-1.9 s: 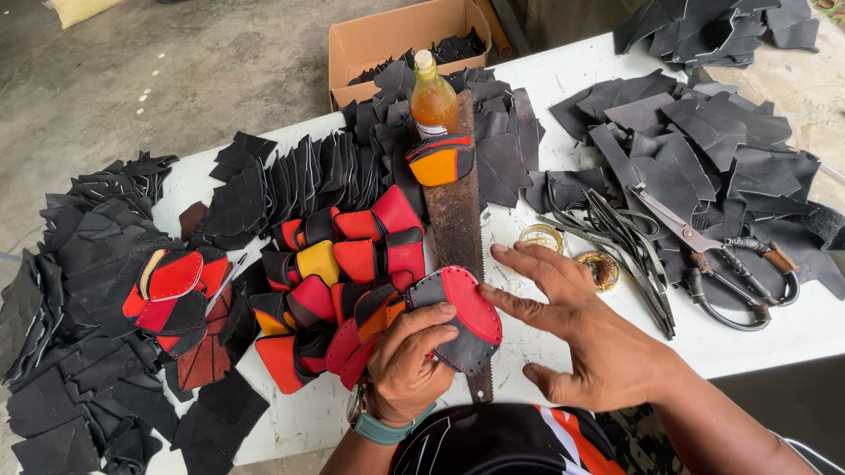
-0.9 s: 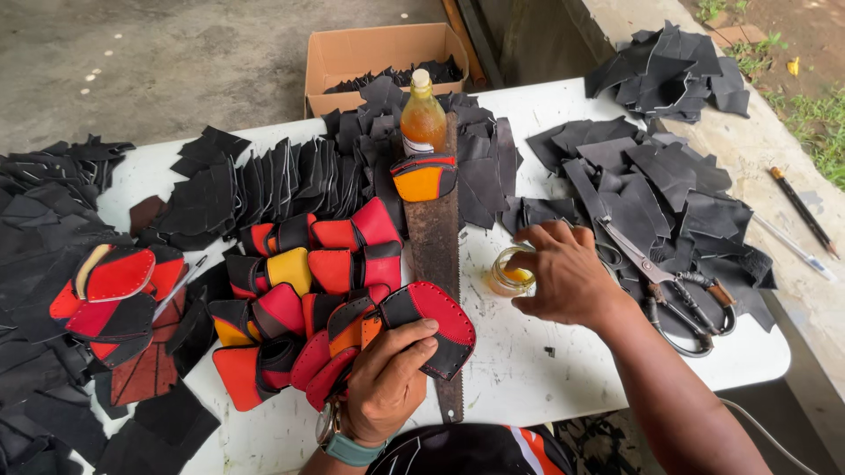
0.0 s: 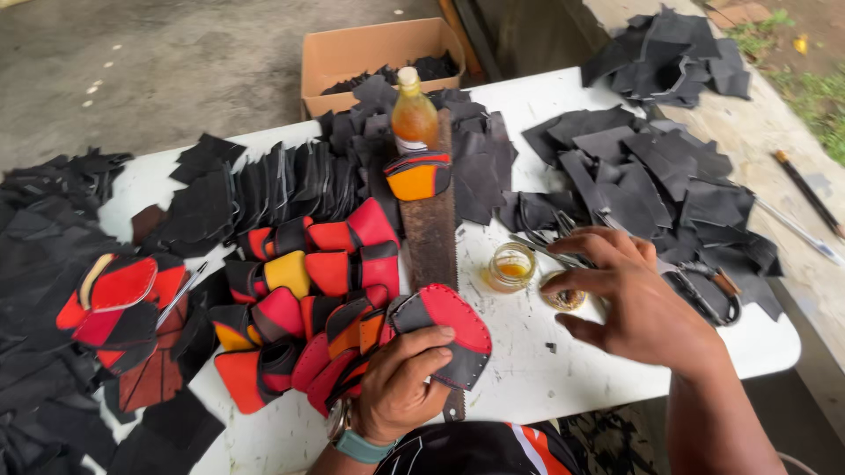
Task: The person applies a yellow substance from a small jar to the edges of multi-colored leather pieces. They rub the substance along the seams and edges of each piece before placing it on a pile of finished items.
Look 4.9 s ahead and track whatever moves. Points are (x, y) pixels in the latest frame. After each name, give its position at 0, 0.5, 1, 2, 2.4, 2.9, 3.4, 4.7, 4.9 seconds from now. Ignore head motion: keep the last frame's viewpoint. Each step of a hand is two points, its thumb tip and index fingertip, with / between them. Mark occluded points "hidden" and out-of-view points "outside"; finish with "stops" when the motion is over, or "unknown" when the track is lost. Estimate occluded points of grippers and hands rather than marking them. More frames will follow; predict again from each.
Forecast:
red and black stitched leather piece: (444, 332) (453, 336) (436, 321) (431, 309) (451, 336) (449, 335) (428, 326) (484, 377) (484, 376)
left hand: (442, 355)/(442, 348) (459, 364)/(452, 355) (451, 347)/(438, 339) (452, 338)/(434, 329) (450, 363)/(448, 354) (450, 360)/(447, 353) (423, 351)/(428, 331) (483, 367)/(486, 345) (484, 367)/(485, 347)
right hand: (552, 323)/(529, 287) (538, 360)/(492, 314) (531, 385)/(489, 331) (513, 386)/(472, 361) (525, 350)/(488, 311) (535, 344)/(496, 320) (531, 294)/(524, 263) (549, 368)/(514, 334) (540, 364)/(506, 329)

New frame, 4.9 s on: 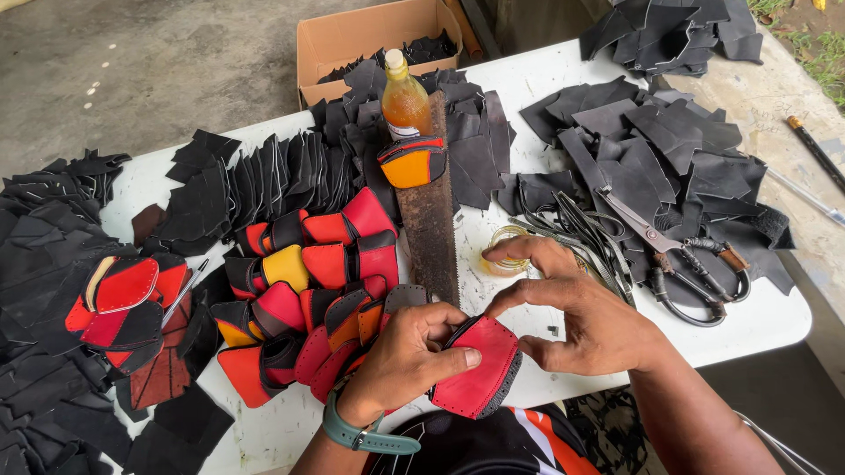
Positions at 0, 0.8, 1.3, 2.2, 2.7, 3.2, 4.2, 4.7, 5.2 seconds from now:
red and black stitched leather piece: (475, 367) (459, 338) (448, 321) (420, 286) (436, 295) (418, 284) (413, 279) stops
left hand: (475, 358)/(477, 337) (454, 327)/(448, 310) (439, 314)/(428, 298) (421, 296)/(413, 277) (435, 300)/(422, 285) (419, 292)/(405, 277) (418, 287)/(402, 278) (419, 285)/(403, 275) (422, 280)/(408, 273)
right hand: (531, 354)/(496, 319) (538, 351)/(500, 314) (520, 346)/(485, 300) (529, 267)/(513, 250) (522, 344)/(463, 271) (515, 367)/(472, 297) (495, 339)/(459, 304) (500, 334)/(469, 296) (496, 348)/(461, 322)

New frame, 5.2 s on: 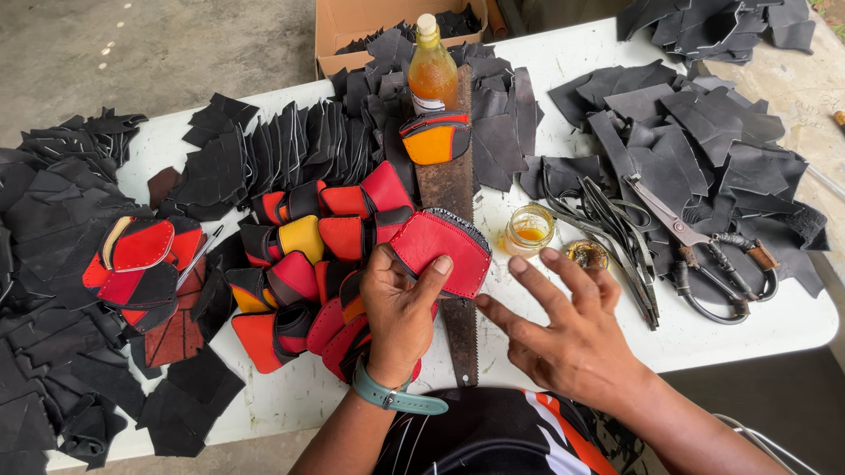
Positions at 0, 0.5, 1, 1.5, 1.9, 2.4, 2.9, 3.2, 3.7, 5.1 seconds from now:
red and black stitched leather piece: (441, 252) (450, 250) (461, 280) (479, 360) (442, 202) (452, 155) (450, 153) (447, 154) (440, 152) (440, 152)
crimson and dark gray leather piece: hidden hidden hidden (419, 295) (419, 295) (419, 295) (419, 295) (419, 295) (413, 303) (500, 306)
left hand: (445, 259)/(431, 251) (438, 258)/(428, 250) (443, 268)/(458, 254) (480, 328)/(490, 317) (439, 191)/(433, 184) (448, 145)/(445, 144) (443, 145)/(442, 138) (439, 150)/(444, 126) (425, 305)/(415, 279) (486, 303)/(489, 290)
right hand: (516, 332)/(482, 303) (513, 328)/(482, 300) (522, 330)/(493, 299) (550, 339)/(515, 293) (587, 298)/(601, 233) (588, 300)/(605, 232) (587, 305)/(595, 247) (581, 301)/(589, 247) (533, 270)/(511, 229) (544, 341)/(531, 279)

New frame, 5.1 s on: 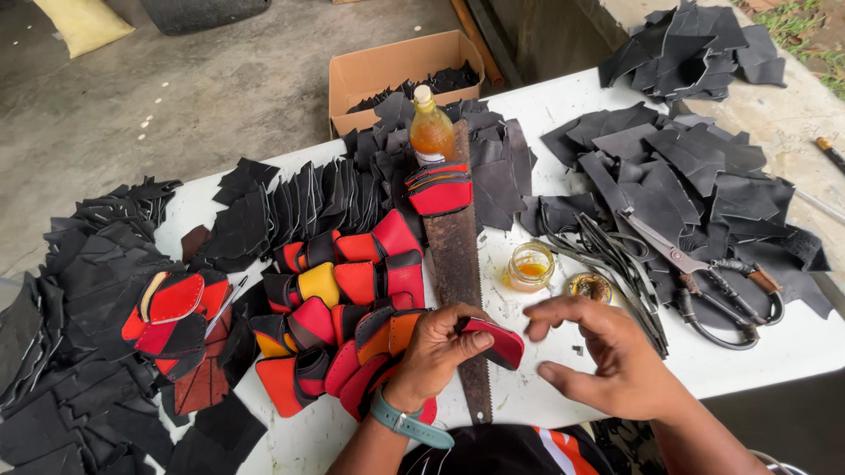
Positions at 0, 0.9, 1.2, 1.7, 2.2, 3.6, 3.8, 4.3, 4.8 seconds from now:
crimson and dark gray leather piece: (492, 342) (492, 368) (500, 376) (490, 377) (485, 380) (459, 370) (456, 357) (451, 341) (451, 341)
left hand: (490, 338)/(492, 325) (495, 368)/(493, 357) (494, 375)/(498, 361) (491, 390)/(491, 369) (487, 385)/(487, 368) (457, 358)/(466, 345) (458, 342)/(456, 325) (467, 339)/(464, 323) (472, 335)/(472, 320)
right hand: (545, 374)/(529, 314) (550, 392)/(523, 354) (540, 398)/(497, 348) (548, 403)/(509, 348) (548, 409)/(506, 367) (522, 398)/(511, 352) (545, 304)/(540, 270) (547, 301)/(523, 266) (575, 381)/(535, 330)

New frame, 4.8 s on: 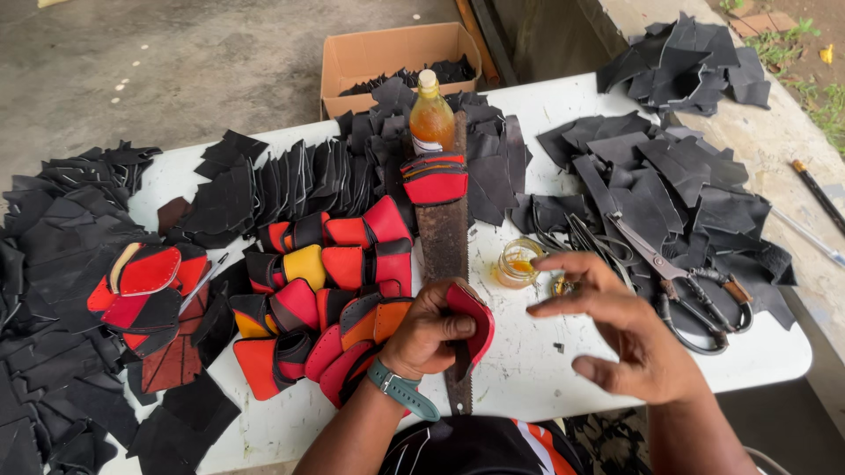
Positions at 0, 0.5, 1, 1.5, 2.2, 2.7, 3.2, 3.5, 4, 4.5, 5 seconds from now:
crimson and dark gray leather piece: (470, 326) (478, 340) (467, 317) (463, 306) (456, 296) (452, 294) (454, 292) (452, 288) (455, 295) (461, 290) (453, 275)
left hand: (471, 325)/(471, 310) (474, 341)/(479, 325) (465, 305)/(472, 291) (469, 308)/(469, 281) (459, 297)/(460, 273) (449, 302)/(450, 274) (445, 300)/(455, 284) (443, 296)/(449, 282) (448, 300)/(453, 283) (450, 292)/(460, 277) (449, 282)/(444, 280)
right hand: (577, 374)/(538, 321) (553, 384)/(507, 337) (521, 383)/(492, 337) (520, 382)/(505, 323) (494, 379)/(490, 329) (543, 287)/(534, 268) (546, 293)/(522, 266) (562, 288)/(537, 252) (551, 275)/(535, 250) (526, 361)/(494, 287) (515, 341)/(484, 301)

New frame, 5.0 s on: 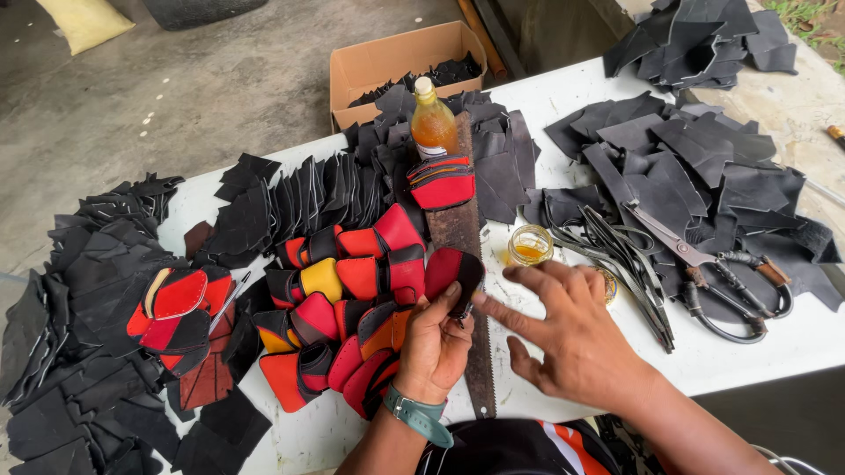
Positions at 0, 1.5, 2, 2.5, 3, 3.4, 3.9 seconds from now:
right hand: (517, 343)/(480, 306) (513, 303)/(484, 272) (500, 331)/(472, 307) (508, 316)/(480, 290) (507, 317)/(485, 294) (504, 333)/(479, 309) (496, 352)/(472, 329)

